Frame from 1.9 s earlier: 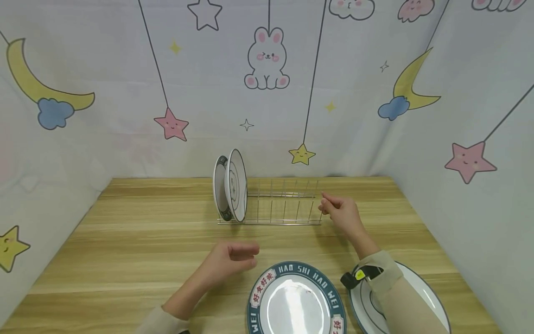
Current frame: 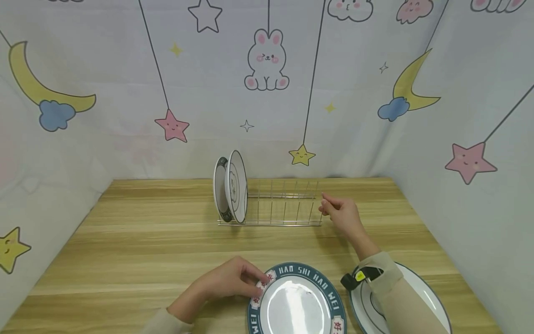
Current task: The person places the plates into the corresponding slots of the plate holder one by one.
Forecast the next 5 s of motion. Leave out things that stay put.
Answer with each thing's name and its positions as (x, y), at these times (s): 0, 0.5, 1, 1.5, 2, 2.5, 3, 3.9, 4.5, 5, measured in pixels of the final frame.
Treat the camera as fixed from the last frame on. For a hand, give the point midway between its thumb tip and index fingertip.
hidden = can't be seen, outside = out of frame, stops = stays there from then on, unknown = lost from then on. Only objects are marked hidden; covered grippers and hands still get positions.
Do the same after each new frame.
teal-rimmed plate with lettering: (295, 311) (293, 307) (291, 304) (288, 299) (287, 293) (284, 284) (281, 269) (268, 233) (260, 218) (252, 202)
left hand: (262, 288) (261, 284) (260, 279) (259, 269) (257, 263) (252, 255) (244, 242) (228, 222) (218, 213) (211, 201)

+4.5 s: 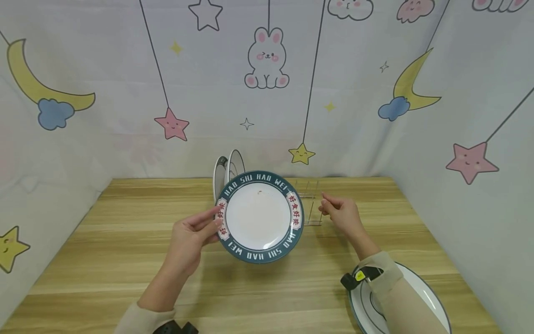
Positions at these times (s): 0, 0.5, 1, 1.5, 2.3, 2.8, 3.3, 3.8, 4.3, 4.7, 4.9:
teal-rimmed plate with lettering: (259, 217) (252, 201) (249, 191) (246, 185) (242, 179) (241, 174) (241, 169) (238, 171) (238, 169) (241, 172) (243, 175)
left hand: (218, 212) (211, 201) (207, 190) (206, 183) (209, 179) (209, 170) (211, 160) (213, 156) (212, 155) (222, 158) (225, 160)

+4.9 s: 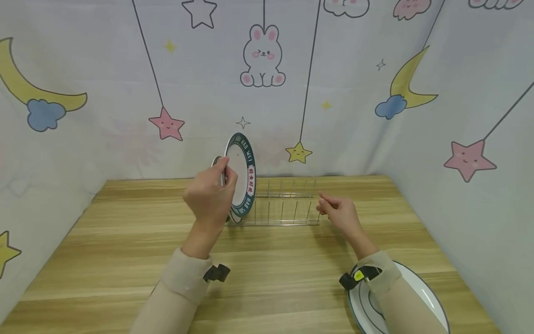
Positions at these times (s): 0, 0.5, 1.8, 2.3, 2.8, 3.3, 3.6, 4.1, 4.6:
teal-rimmed plate with lettering: (239, 175) (241, 179) (249, 186) stops
left hand: (221, 161) (226, 163) (242, 179) (242, 185) (238, 191) (226, 195) (208, 194) (196, 197) (200, 198)

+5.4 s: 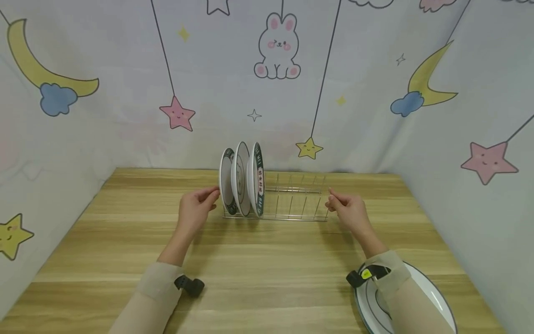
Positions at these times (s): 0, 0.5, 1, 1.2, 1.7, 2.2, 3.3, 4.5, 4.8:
white plate with thin blue rim: (406, 303) (406, 303) (406, 303) (406, 303) (406, 303) (406, 303) (406, 303) (398, 292) (395, 289)
right hand: (323, 192) (323, 191) (323, 191) (324, 191) (331, 193) (337, 208) (375, 263) (356, 269) (349, 269)

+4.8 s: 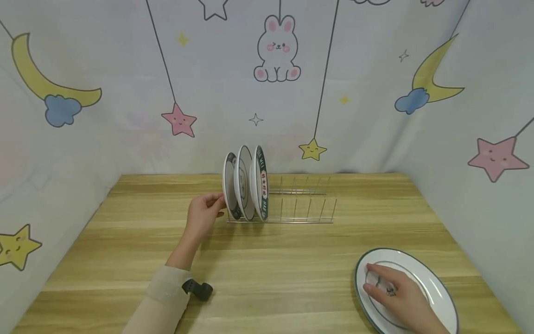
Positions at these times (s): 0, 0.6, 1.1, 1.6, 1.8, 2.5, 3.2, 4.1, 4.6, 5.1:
white plate with thin blue rim: (406, 293) (399, 290) (397, 287) (391, 277) (388, 273) (383, 267) (383, 267) (380, 251) (373, 238) (380, 238)
right hand: (357, 273) (347, 280) (344, 283) (346, 285) (346, 285) (345, 287) (346, 286) (360, 265) (372, 246) (387, 234)

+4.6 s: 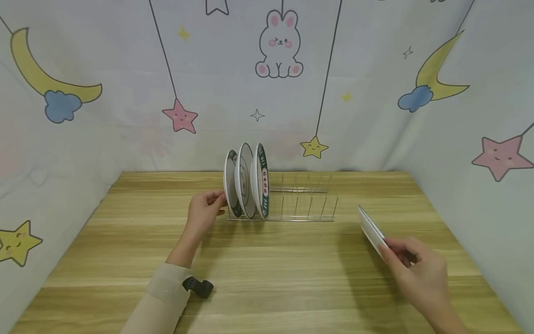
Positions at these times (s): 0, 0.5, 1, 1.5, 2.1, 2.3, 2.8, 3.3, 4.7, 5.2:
white plate with thin blue rim: (375, 237) (383, 237) (367, 232) (355, 216) (334, 201) (328, 197) (320, 187) (306, 177) (285, 186) (281, 187)
right hand: (374, 245) (389, 233) (379, 220) (370, 206) (351, 189) (343, 184) (332, 175) (319, 165) (288, 173) (283, 174)

